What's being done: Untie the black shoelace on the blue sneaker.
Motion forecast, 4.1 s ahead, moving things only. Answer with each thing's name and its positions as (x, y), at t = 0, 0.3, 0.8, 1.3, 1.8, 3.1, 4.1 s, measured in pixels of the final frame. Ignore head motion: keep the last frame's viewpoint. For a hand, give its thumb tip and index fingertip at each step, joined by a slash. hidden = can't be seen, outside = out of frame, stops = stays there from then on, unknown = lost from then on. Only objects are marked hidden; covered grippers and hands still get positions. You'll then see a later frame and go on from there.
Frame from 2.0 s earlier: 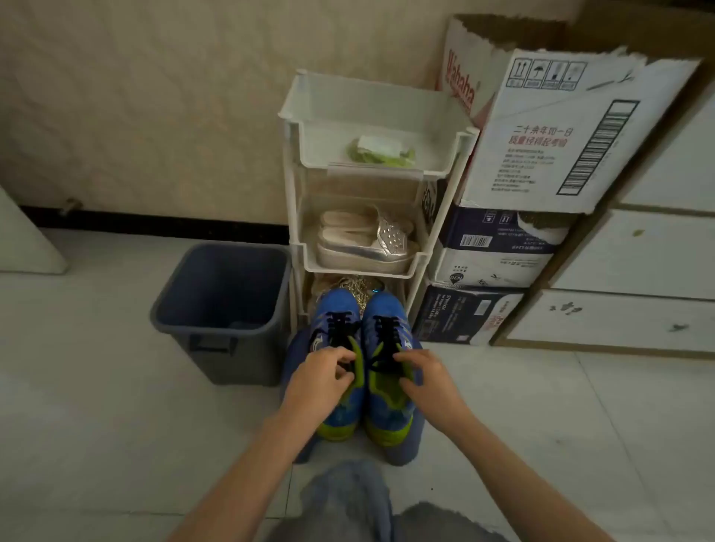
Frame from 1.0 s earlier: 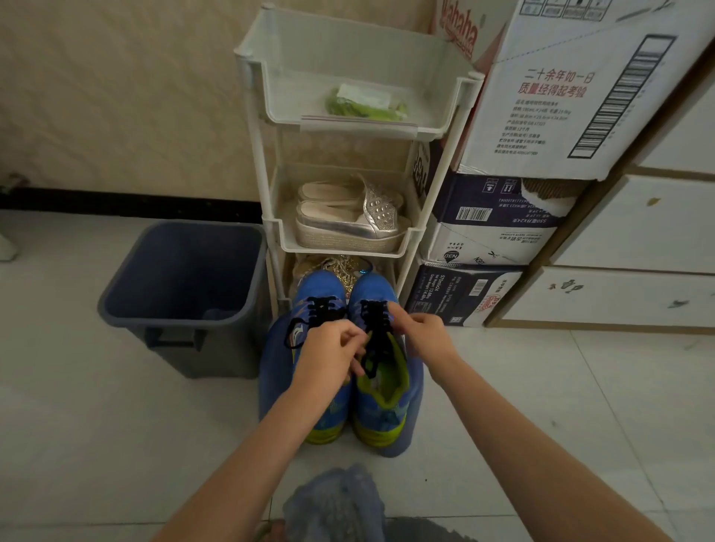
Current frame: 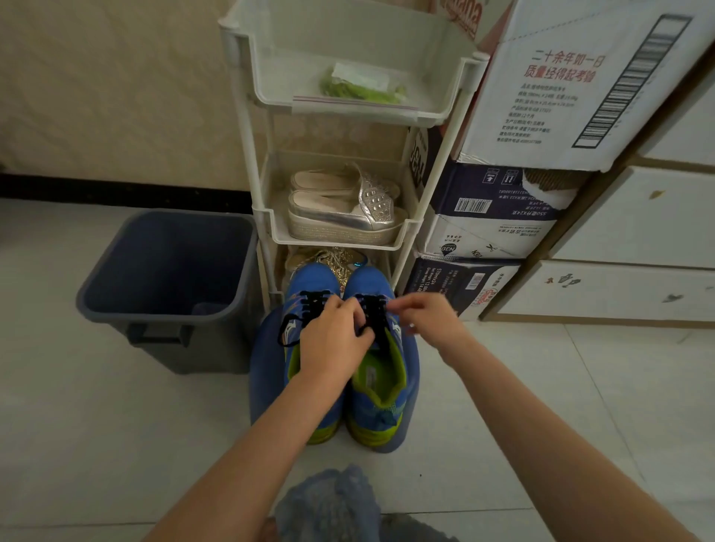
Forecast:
left hand: (370, 318)/(360, 317) (348, 300)/(348, 303) (313, 287)/(322, 281) (368, 315)/(361, 304) (361, 318)/(354, 317) (359, 319)/(351, 315) (361, 323)/(355, 323)
right hand: (404, 319)/(390, 308) (374, 340)/(380, 334) (421, 285)/(432, 292) (373, 320)/(372, 316) (375, 337)/(373, 319) (369, 329)/(363, 319) (399, 308)/(396, 289)

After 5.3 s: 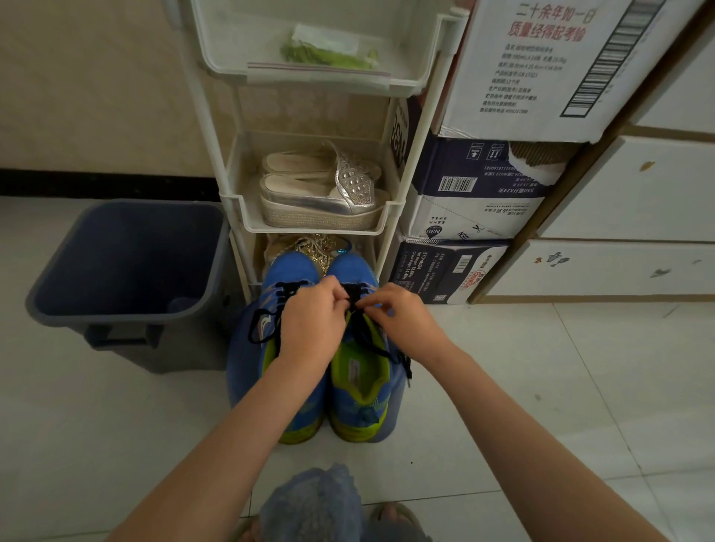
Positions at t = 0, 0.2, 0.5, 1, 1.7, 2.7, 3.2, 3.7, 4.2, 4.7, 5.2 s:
black shoelace: (357, 304) (356, 302) (360, 304) (363, 305) (354, 299) (362, 304) (350, 294) (336, 289) (346, 297) stops
left hand: (345, 294)/(344, 295) (326, 294)/(339, 282) (360, 310)/(354, 308) (368, 316)/(355, 296) (331, 275)/(349, 275) (343, 298)/(366, 279) (325, 283)/(337, 270) (338, 283)/(346, 302) (314, 291)/(290, 260) (347, 311)/(335, 302) (332, 310)/(329, 316)
right hand: (366, 305)/(353, 303) (368, 308)/(360, 307) (374, 302)/(370, 307) (379, 300)/(373, 305) (377, 298)/(371, 305) (380, 304)/(373, 310) (347, 289)/(352, 299) (343, 288)/(345, 268) (358, 305)/(357, 303) (359, 307)/(357, 301) (351, 314)/(353, 302)

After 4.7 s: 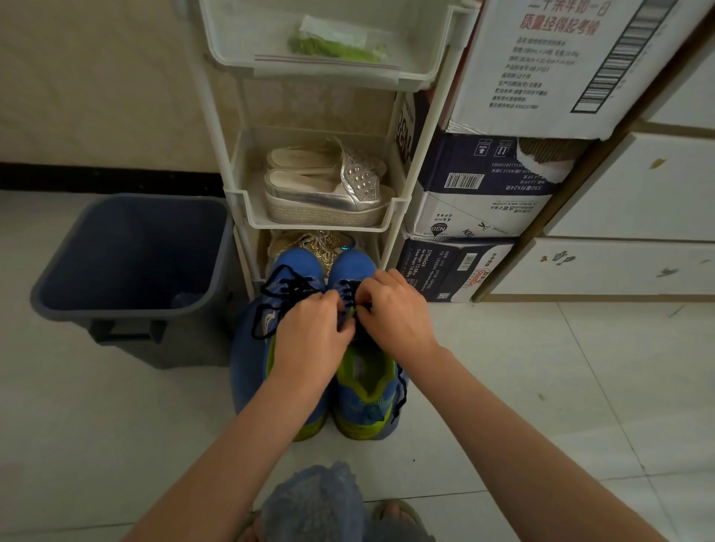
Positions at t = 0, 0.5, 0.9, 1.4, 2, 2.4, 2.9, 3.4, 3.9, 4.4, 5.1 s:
black shoelace: (350, 294) (350, 297) (357, 295) (355, 291) (344, 293) (355, 291) (357, 291) (365, 291) (367, 299) (341, 290) (349, 289)
left hand: (352, 308)/(340, 299) (337, 307)/(333, 313) (344, 305)/(340, 289) (345, 307)/(341, 303) (345, 308)/(341, 305) (354, 290)/(351, 261) (328, 290)/(347, 292) (360, 286)/(356, 289) (375, 289)/(379, 277) (282, 255)/(289, 251) (299, 250)/(306, 247)
right hand: (364, 304)/(362, 298) (356, 311)/(358, 299) (375, 309)/(369, 297) (353, 305)/(354, 304) (352, 285)/(356, 290) (361, 287)/(362, 282) (370, 311)/(374, 299) (373, 319)/(377, 306) (372, 318)/(384, 314) stops

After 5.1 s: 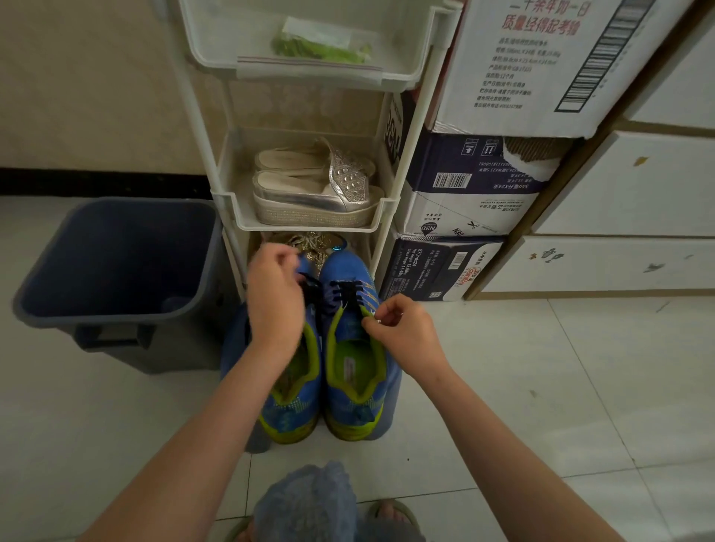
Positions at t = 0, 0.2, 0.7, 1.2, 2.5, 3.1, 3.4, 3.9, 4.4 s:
black shoelace: (337, 291) (332, 290) (342, 290) (332, 290) (333, 291) (348, 293) (357, 296) (346, 288) (339, 283)
left hand: (286, 252)/(293, 249) (289, 270)/(281, 242) (330, 306)/(318, 310) (331, 304)/(322, 312) (330, 305)/(322, 314) (341, 298)/(329, 289) (353, 290)/(360, 279) (326, 276)/(329, 268) (296, 250)/(305, 251)
right hand: (364, 319)/(377, 317) (364, 317)/(365, 298) (362, 290)/(361, 294) (336, 309)/(338, 301) (334, 310)/(336, 306) (374, 283)/(376, 290) (367, 315)/(374, 314) (370, 314)/(378, 319) (370, 314)/(378, 319)

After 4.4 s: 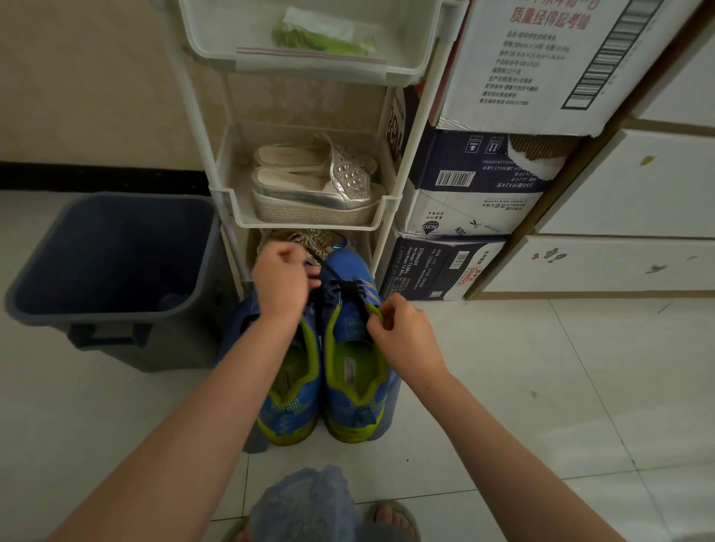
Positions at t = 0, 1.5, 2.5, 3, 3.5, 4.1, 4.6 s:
black shoelace: (340, 282) (341, 284) (349, 288) (352, 287) (336, 286) (333, 289) (358, 293)
left hand: (296, 247)/(305, 249) (304, 251)/(312, 249) (328, 301)/(315, 322) stops
right hand: (371, 314)/(379, 319) (370, 315)/(378, 318) (381, 282)/(379, 262) (404, 265)/(400, 260) (338, 302)/(345, 288) (335, 305)/(340, 296) (403, 267)/(403, 273)

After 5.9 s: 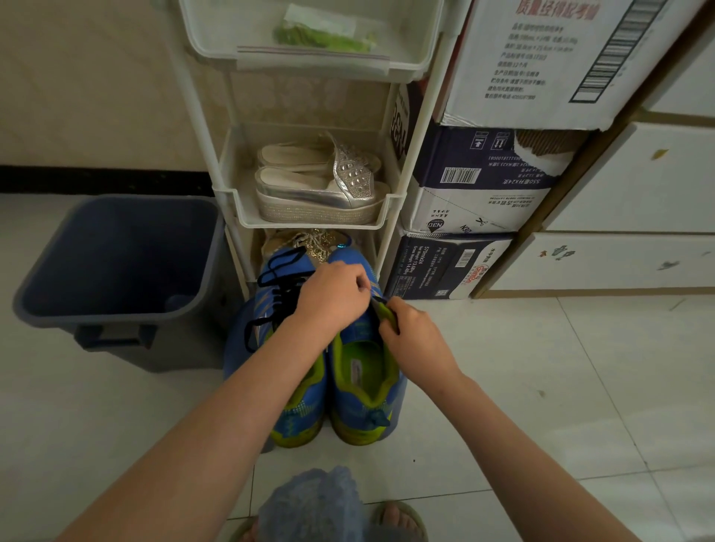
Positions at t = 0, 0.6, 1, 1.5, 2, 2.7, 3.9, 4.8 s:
black shoelace: (369, 288) (359, 286) (351, 282) (358, 287) (351, 284) (357, 286) (322, 273) (328, 279)
left hand: (359, 286)/(367, 287) (367, 285)/(362, 271) (306, 239)/(309, 242) (374, 289)/(366, 272) (332, 253)/(332, 258) (360, 283)/(355, 270) (346, 304)/(330, 304) (336, 302)/(330, 314)
right hand: (384, 316)/(386, 318) (381, 315)/(384, 316) (381, 316)/(385, 316) (381, 316)/(384, 315) (381, 317)/(385, 314) (379, 318)/(384, 313) (353, 287)/(347, 276) (369, 270)/(368, 272)

